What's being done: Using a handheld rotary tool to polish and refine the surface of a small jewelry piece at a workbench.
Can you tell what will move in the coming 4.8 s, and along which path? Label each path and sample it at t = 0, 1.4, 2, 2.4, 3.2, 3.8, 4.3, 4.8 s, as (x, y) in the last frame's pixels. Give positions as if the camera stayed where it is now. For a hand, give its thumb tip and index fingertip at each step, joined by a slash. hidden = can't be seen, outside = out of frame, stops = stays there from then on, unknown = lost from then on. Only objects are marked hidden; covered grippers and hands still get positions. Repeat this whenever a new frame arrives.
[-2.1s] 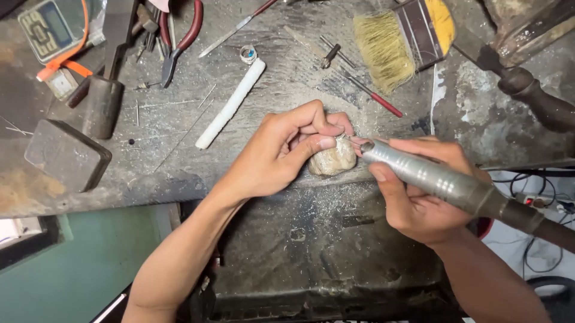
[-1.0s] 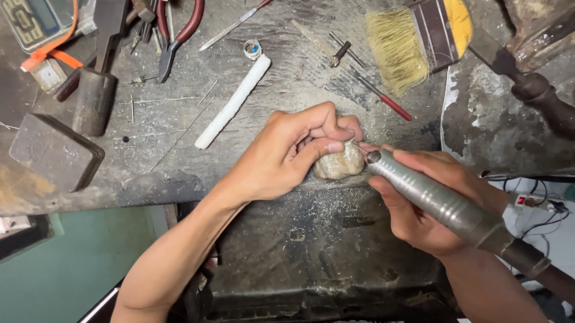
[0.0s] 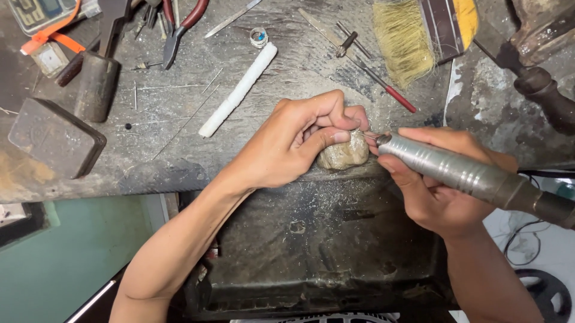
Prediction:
silver rotary tool handpiece: (447, 168) (439, 186) (463, 185) (488, 175) (493, 156) (496, 150) stops
plain silver ring: (355, 131) (354, 131) (353, 130) (350, 127) (341, 110) (340, 109) (342, 117) (343, 118)
left hand: (348, 131)/(336, 138) (348, 132)/(337, 139) (349, 133)/(345, 134) (350, 130)/(351, 128) (339, 109)/(348, 97) (338, 107)/(349, 97) (344, 121)/(356, 102) (343, 120)/(358, 103)
right hand: (384, 157)/(407, 134) (374, 164)/(399, 143) (399, 169)/(422, 142) (446, 162)/(471, 133) (454, 152)/(498, 118) (484, 155)/(520, 129) (472, 149)/(500, 123) (469, 150)/(496, 118)

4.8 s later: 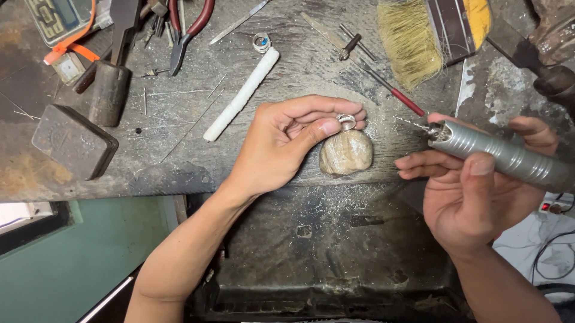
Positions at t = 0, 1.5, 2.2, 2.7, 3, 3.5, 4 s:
silver rotary tool handpiece: (501, 156) (493, 154) (499, 162) (489, 153) (487, 152) (462, 190) (490, 178)
plain silver ring: (346, 122) (334, 125) (294, 148) stops
white wax candle: (242, 95) (242, 95) (242, 95) (242, 97) (242, 91) (336, 169) (260, 111)
left hand: (341, 125)/(357, 107) (343, 143)/(347, 118) (315, 235)/(364, 223) (270, 140)/(261, 129) (248, 108)/(235, 102) (336, 189)/(340, 167) (259, 130)/(251, 113)
right hand: (475, 156)/(506, 123) (456, 146)/(489, 126) (465, 156)/(494, 135) (460, 148)/(486, 130) (459, 148)/(483, 129) (420, 193)/(450, 162) (457, 174)/(485, 152)

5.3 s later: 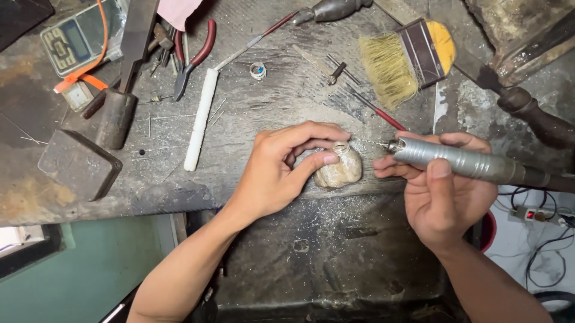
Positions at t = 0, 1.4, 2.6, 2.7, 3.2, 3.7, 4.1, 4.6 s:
silver rotary tool handpiece: (452, 161) (450, 161) (435, 186) (434, 185) (434, 186) (437, 185) (440, 186) (439, 176)
left hand: (338, 154)/(346, 137) (341, 166)/(343, 150) (335, 154)/(336, 158) (335, 153)/(336, 159) (335, 156)/(337, 158) (336, 157)/(338, 155) (338, 155)/(346, 137) (335, 154)/(342, 143)
right hand: (434, 163)/(443, 141) (429, 161)/(441, 138) (407, 182)/(433, 162) (405, 182)/(434, 162) (406, 185)/(431, 163) (408, 185)/(436, 164) (409, 182)/(437, 161) (408, 176)/(435, 156)

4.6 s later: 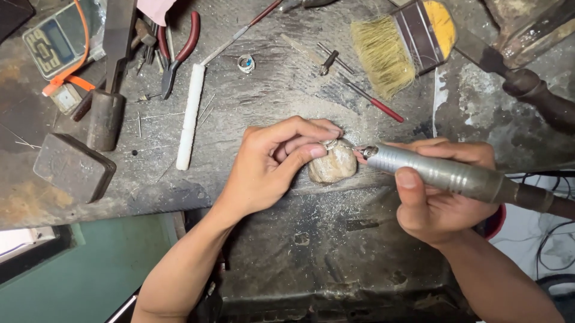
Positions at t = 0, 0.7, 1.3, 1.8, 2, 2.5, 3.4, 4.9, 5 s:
left hand: (325, 151)/(333, 138) (328, 150)/(304, 161) (326, 149)/(310, 161) (327, 148)/(307, 162) (327, 148)/(316, 158) (327, 150)/(314, 159) (328, 148)/(314, 157) stops
right hand: (402, 172)/(430, 150) (399, 172)/(431, 149) (397, 173)/(432, 149) (394, 172)/(430, 149) (389, 169)/(414, 150) (386, 168)/(405, 148) (393, 172)/(419, 144) (384, 167)/(403, 147) (382, 167)/(404, 147)

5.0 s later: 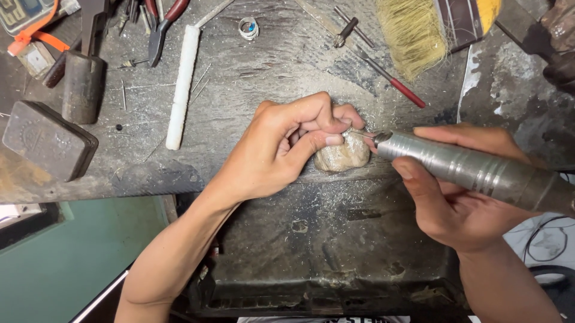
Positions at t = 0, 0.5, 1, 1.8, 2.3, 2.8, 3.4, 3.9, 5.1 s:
silver rotary tool handpiece: (463, 167) (469, 177) (480, 171) (459, 164) (457, 169) (462, 169) (462, 163) (459, 162) (479, 169)
left hand: (342, 134)/(329, 141) (340, 134)/(327, 142) (342, 132)/(351, 121) (342, 136)/(331, 141) (341, 134)/(328, 140) (347, 135)/(327, 142) (344, 132)/(333, 137) (345, 132)/(330, 139) (339, 121)/(345, 121)
right hand: (401, 159)/(428, 137) (416, 170)/(450, 143) (442, 169)/(470, 138) (410, 160)/(446, 132) (399, 158)/(429, 132) (405, 157)/(432, 141) (409, 154)/(436, 133) (398, 155)/(424, 131) (433, 160)/(462, 131)

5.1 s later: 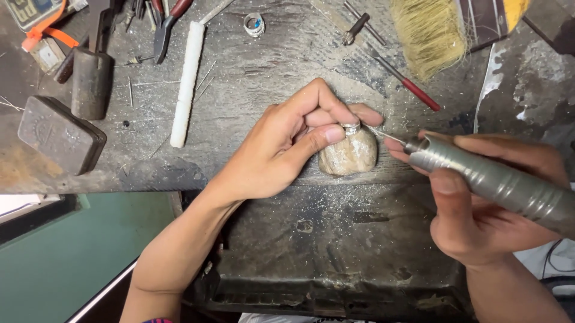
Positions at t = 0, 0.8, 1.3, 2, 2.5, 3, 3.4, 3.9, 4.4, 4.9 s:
silver rotary tool handpiece: (494, 180) (495, 183) (494, 182) (490, 181) (486, 179) (491, 186) (478, 215) (463, 218) (489, 209) (535, 182)
plain silver ring: (350, 128) (351, 130) (344, 125) (344, 126) (307, 117) (304, 117) (304, 117) (304, 117) (304, 117) (331, 133)
white wax candle: (188, 84) (188, 84) (188, 84) (188, 84) (188, 84) (179, 83) (325, 171) (326, 173) (163, 86) (163, 86)
left hand: (342, 125)/(349, 125) (342, 132)/(349, 126) (338, 134)/(338, 109) (344, 143)/(343, 90) (292, 124)/(310, 106) (184, 80)/(173, 73) (329, 182)/(340, 149) (329, 175)/(343, 155) (292, 125)/(290, 91) (337, 139)/(338, 119)
right hand: (443, 168)/(477, 138) (439, 172)/(467, 139) (441, 172)/(471, 139) (434, 172)/(458, 142) (435, 169)/(457, 144) (437, 173)/(464, 146) (425, 206)/(448, 179) (413, 208)/(432, 177) (439, 197)/(461, 163) (489, 174)/(515, 142)

